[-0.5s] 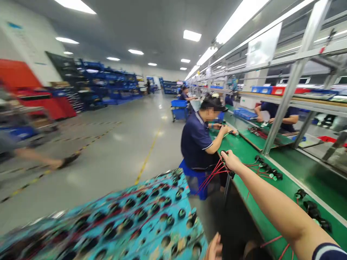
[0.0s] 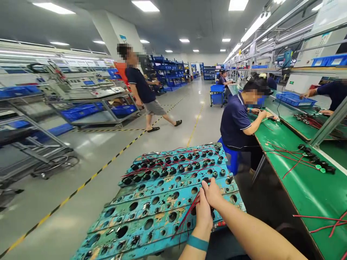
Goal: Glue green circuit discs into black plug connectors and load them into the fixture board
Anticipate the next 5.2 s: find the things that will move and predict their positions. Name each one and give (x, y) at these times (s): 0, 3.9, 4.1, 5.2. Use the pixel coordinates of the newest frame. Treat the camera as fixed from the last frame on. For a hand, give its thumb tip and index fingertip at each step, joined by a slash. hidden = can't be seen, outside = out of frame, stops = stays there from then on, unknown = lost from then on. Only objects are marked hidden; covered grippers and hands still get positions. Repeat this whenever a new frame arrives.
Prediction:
bunch of black plug connectors with red wires: (206, 185) (199, 176) (188, 180) (177, 171)
left hand: (202, 188)/(209, 186) (202, 189)/(199, 183) (195, 195)/(196, 192) (181, 184)/(180, 181)
right hand: (203, 182)/(206, 181) (197, 182)/(197, 183) unknown

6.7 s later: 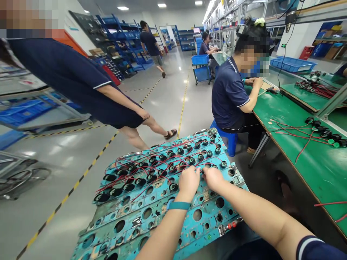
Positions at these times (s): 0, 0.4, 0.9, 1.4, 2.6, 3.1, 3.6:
bunch of black plug connectors with red wires: (200, 172) (196, 174) (189, 175) (189, 175) hidden hidden hidden
left hand: (200, 167)/(196, 172) (204, 168)/(200, 166) (181, 186)/(185, 174) (185, 185)/(188, 175) unknown

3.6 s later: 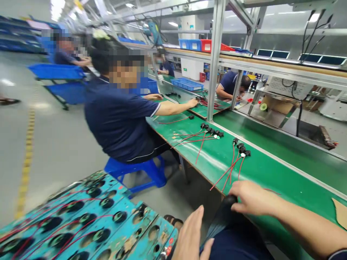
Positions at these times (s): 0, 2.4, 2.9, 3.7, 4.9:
black plug connector with green disc: (246, 153) (246, 153) (244, 153) (322, 230) (311, 231)
right hand: (235, 206)/(233, 200) (281, 221)/(276, 217) (305, 244)/(297, 238) (346, 236)/(340, 211) (325, 225)/(329, 236)

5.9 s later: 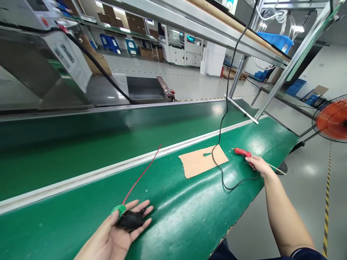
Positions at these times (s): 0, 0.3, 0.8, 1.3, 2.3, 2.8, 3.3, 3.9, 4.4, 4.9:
black plug connector with green disc: (135, 232) (137, 217) (127, 238) (130, 240) (128, 247) (129, 246) (126, 248) (126, 247) (127, 248) (134, 250)
red hot glue gun: (244, 153) (255, 147) (206, 175) (176, 207) (177, 209) (174, 213) (173, 216) (172, 216) (223, 170) (229, 163)
right hand: (246, 157)/(247, 160) (254, 158)/(250, 153) (206, 185)/(202, 189) (180, 221)/(168, 215) (179, 222)/(175, 223) (178, 224)/(174, 225) (178, 223)/(175, 225) (179, 222)/(176, 227) (224, 176)/(221, 181) (194, 187)/(191, 178)

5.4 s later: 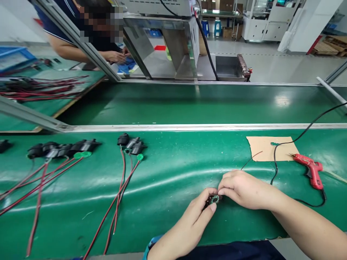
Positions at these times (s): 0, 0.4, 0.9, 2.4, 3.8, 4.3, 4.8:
black plug connector with green disc: (214, 200) (198, 211) (189, 221) (198, 223) (205, 224) (207, 220) (211, 217)
left hand: (216, 205)/(221, 195) (199, 220)/(203, 201) (186, 222)/(196, 219) (202, 221)/(207, 228) (207, 222)/(212, 223) (212, 217)/(214, 214) (209, 220)/(212, 210)
right hand: (220, 192)/(221, 199) (206, 205)/(205, 211) (204, 223)/(198, 227) unknown

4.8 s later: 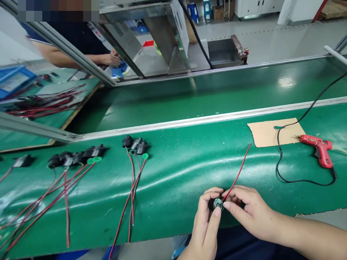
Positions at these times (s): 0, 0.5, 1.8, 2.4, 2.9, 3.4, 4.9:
black plug connector with green disc: (218, 204) (217, 209) (212, 211) (193, 155) (194, 147) stops
black plug connector with green disc: (142, 147) (142, 147) (142, 147) (142, 147) (138, 144) (157, 153) hidden
left hand: (215, 208)/(218, 198) (215, 215)/(218, 203) (206, 209)/(215, 207) (194, 155)/(196, 152) (150, 153)/(165, 140) (159, 157)/(163, 158) unknown
right hand: (227, 203)/(223, 207) (230, 229)/(221, 215) (234, 210)/(224, 202) (258, 185)/(254, 169) unknown

